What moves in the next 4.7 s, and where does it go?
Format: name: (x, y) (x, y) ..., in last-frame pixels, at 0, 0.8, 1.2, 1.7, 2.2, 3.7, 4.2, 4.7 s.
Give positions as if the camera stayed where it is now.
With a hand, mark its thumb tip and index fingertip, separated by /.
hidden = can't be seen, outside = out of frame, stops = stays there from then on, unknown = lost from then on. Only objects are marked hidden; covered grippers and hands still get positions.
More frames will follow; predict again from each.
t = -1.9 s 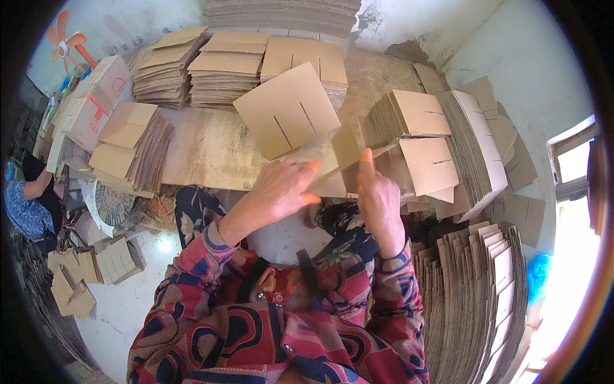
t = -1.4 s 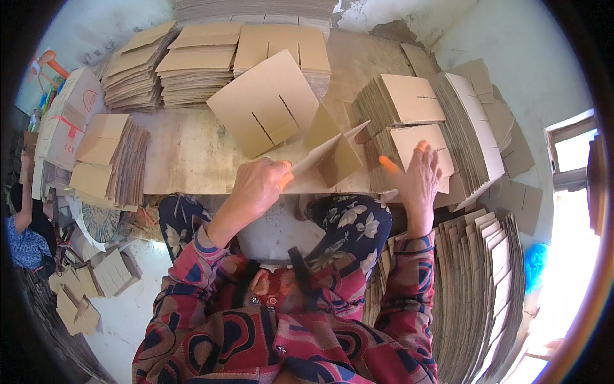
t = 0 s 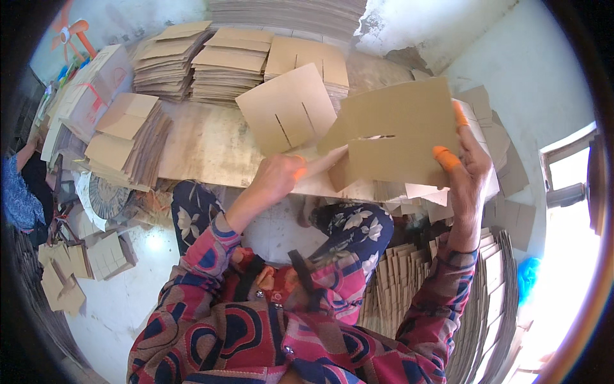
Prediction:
two-slot cardboard sheet: (321, 163) (315, 169) (316, 166) (334, 168) (328, 179) (120, 134) hidden hidden
single-slot cardboard sheet: (338, 171) (329, 177) (325, 181) (361, 154) (345, 164) hidden hidden hidden
single-slot cardboard sheet: (398, 132) (366, 132) (340, 148) (328, 172) (328, 188) hidden hidden hidden
two-slot cardboard sheet: (286, 108) (286, 108) (286, 108) (286, 108) (286, 108) (286, 108) (285, 108) (294, 180)
left hand: (302, 173)/(302, 165) (299, 169)/(299, 163) (303, 170)/(303, 165) (311, 173)/(308, 170) (304, 173)/(299, 173) (198, 152)/(180, 133) (254, 134)/(247, 131) (225, 181)/(232, 173)
right hand: (444, 150)/(456, 105) (403, 134)/(399, 97) (359, 155)/(359, 115) (339, 188)/(341, 144) (354, 180)/(364, 164) (387, 206)/(394, 195) (417, 197)/(433, 186) (404, 191)/(414, 188)

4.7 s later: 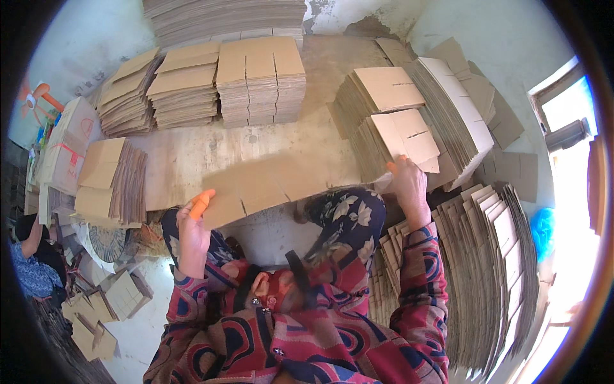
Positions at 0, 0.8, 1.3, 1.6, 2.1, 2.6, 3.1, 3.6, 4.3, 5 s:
two-slot cardboard sheet: (261, 187) (257, 171) (259, 173) (258, 169) (260, 169) (264, 174) (266, 165) (267, 166) (267, 166) (262, 174)
single-slot cardboard sheet: (405, 135) (325, 111) (306, 115) (299, 115) (293, 107) (278, 158) (289, 155) (290, 155) (290, 155) (285, 156)
single-slot cardboard sheet: hidden hidden hidden hidden hidden (400, 138) (400, 138) (399, 136) (399, 132) (351, 102)
left hand: (203, 201)/(209, 191) (231, 189)/(225, 188) (235, 187)/(234, 186) (235, 186)/(234, 184) (237, 186)/(234, 185) (240, 188)/(237, 187) (238, 186)/(236, 182) (239, 188)/(236, 185) (241, 189)/(237, 185) (242, 187)/(224, 167)
right hand: (389, 167)/(400, 161) (400, 123)/(403, 93) (369, 119)/(369, 90) (360, 119)/(357, 89) (350, 96)/(344, 74) (311, 165)/(303, 152) (383, 156)/(406, 141) (382, 155)/(391, 156) (380, 152)/(391, 153) (393, 110)/(413, 71)

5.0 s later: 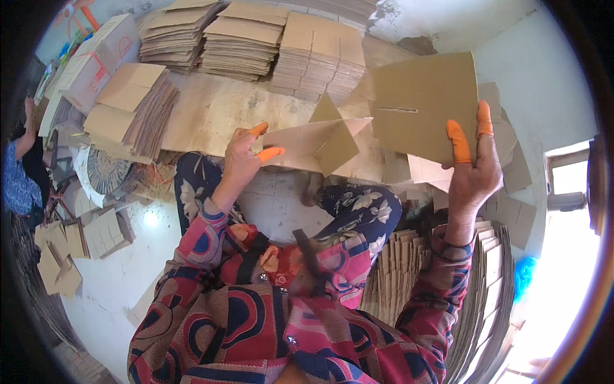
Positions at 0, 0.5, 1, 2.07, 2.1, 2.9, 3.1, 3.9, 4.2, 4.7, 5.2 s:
two-slot cardboard sheet: (307, 144) (294, 143) (294, 145) (293, 138) (292, 136) (304, 133) (302, 134) (307, 158) (231, 88) (123, 99) hidden
single-slot cardboard sheet: (333, 134) hidden hidden hidden hidden (331, 123) (320, 122) hidden hidden hidden hidden
single-slot cardboard sheet: (424, 108) (346, 99) (342, 96) (343, 98) (341, 99) (303, 138) (296, 140) hidden hidden hidden hidden
left hand: (278, 151)/(266, 126) (286, 144)/(284, 133) (286, 145)/(284, 136) (286, 146)/(285, 135) (286, 146)/(285, 135) (285, 144)/(284, 132) (279, 145)/(277, 132) (284, 147)/(302, 139) (212, 155)/(215, 131) (136, 121)/(133, 117) (248, 174)/(243, 168)
right hand: (454, 127)/(479, 103) (384, 100)/(402, 64) (381, 94)/(396, 59) (379, 97)/(394, 62) (377, 99)/(392, 63) (325, 138)/(359, 101) (315, 152)/(343, 124) (340, 160)/(332, 145) (366, 175)/(376, 157) (368, 214)/(373, 206) (406, 169)/(428, 169)

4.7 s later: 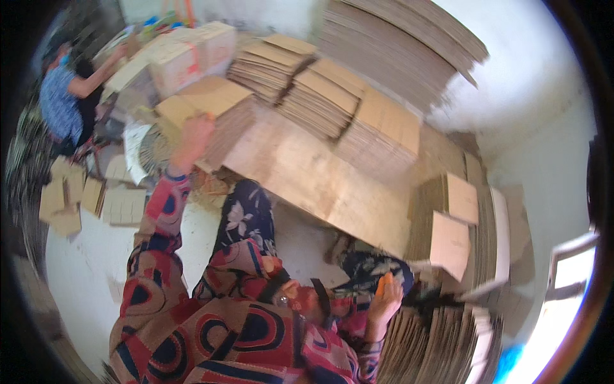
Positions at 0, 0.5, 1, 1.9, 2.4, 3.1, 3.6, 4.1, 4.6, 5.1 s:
single-slot cardboard sheet: (449, 244) (450, 241) (491, 228) (436, 199) (459, 205) (443, 198) (430, 193) (378, 200) stops
two-slot cardboard sheet: (389, 120) (389, 120) (389, 120) (384, 122) (403, 120) (370, 204) (368, 204) (367, 202) (370, 202) (355, 200)
left hand: (208, 129)/(207, 124) (296, 216)/(294, 210) (326, 184)/(331, 171) (375, 140)/(373, 136) (394, 134)/(402, 126) (358, 195)/(360, 195) (356, 196)/(360, 196) (356, 195)/(359, 195) (357, 204)/(365, 178) (332, 197)/(335, 169)
right hand: (385, 280)/(391, 273) (427, 249)/(445, 252) (490, 255)/(502, 248) (444, 233)/(455, 228) (461, 247)/(478, 243) (464, 228)/(479, 214) (452, 218)/(463, 199) (383, 224)/(395, 200) (423, 243)/(451, 237) (443, 242)/(448, 248)

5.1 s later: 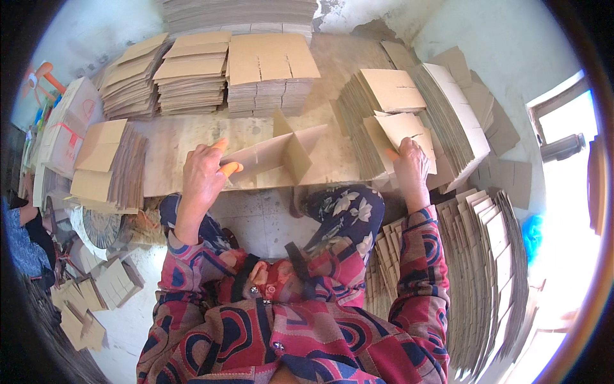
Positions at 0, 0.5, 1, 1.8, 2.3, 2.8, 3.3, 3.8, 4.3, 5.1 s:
single-slot cardboard sheet: (292, 147) (287, 145) hidden hidden (290, 139) (291, 187) hidden hidden hidden hidden
two-slot cardboard sheet: (272, 154) (274, 160) (263, 150) (268, 154) (276, 154) (269, 164) (273, 163) (98, 154) hidden hidden
single-slot cardboard sheet: (405, 134) (354, 95) (258, 112) (254, 137) (253, 163) hidden hidden hidden hidden hidden
single-slot cardboard sheet: hidden hidden hidden (397, 143) (397, 143) (397, 143) (397, 143) (397, 143) (400, 140) (384, 110)
left hand: (239, 168)/(225, 140) (242, 171)/(229, 149) (244, 159)/(246, 153) (247, 164)/(251, 160) (253, 167)/(249, 157) (248, 160)/(239, 135) (244, 179)/(249, 162) (110, 176)/(106, 167) (188, 178)/(181, 175) (267, 91)/(259, 79)
right hand: (394, 146)/(403, 150) (398, 112)/(435, 64) (308, 103)/(318, 48) (290, 145)/(287, 87) (275, 149)/(304, 104) (300, 159)/(287, 144) (299, 171)/(283, 153) (345, 198)/(346, 182) (379, 158)/(397, 154) (400, 169)/(410, 160)

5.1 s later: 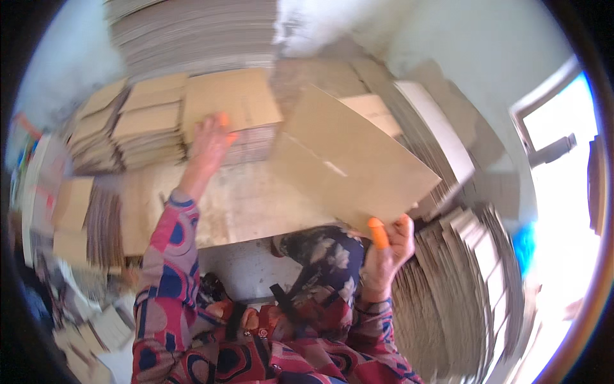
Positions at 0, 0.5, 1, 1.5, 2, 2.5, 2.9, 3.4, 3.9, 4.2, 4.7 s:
single-slot cardboard sheet: (353, 158) (374, 180) (336, 172) (267, 179) (245, 177) (252, 197) (258, 196) (260, 198) (271, 220) (277, 222) (270, 222)
two-slot cardboard sheet: (232, 101) (220, 93) (239, 197) (245, 193) (241, 194) (249, 194) (252, 202) (246, 204) (232, 209) (227, 208) (226, 205)
single-slot cardboard sheet: (376, 111) (376, 111) (376, 111) (376, 111) (376, 111) (376, 111) (376, 111) (370, 102) (270, 139) (246, 171) (225, 187)
left hand: (230, 135)/(220, 122) (202, 131)/(208, 112) (224, 204)/(226, 201) (225, 203)/(230, 200) (230, 196)/(227, 193) (236, 197)/(232, 195) (229, 210)/(214, 202) (216, 218)/(199, 194) (213, 211)/(211, 202) (216, 211)/(213, 205) (214, 208)/(214, 206)
right hand: (375, 221)/(385, 209) (385, 227)/(401, 214) (388, 204)/(398, 174) (301, 185)/(300, 157) (272, 178)/(269, 153) (267, 197)/(267, 177) (339, 133)/(367, 119) (363, 118)/(368, 111) (316, 144)/(316, 103) (269, 174)/(264, 136) (253, 203)/(227, 161)

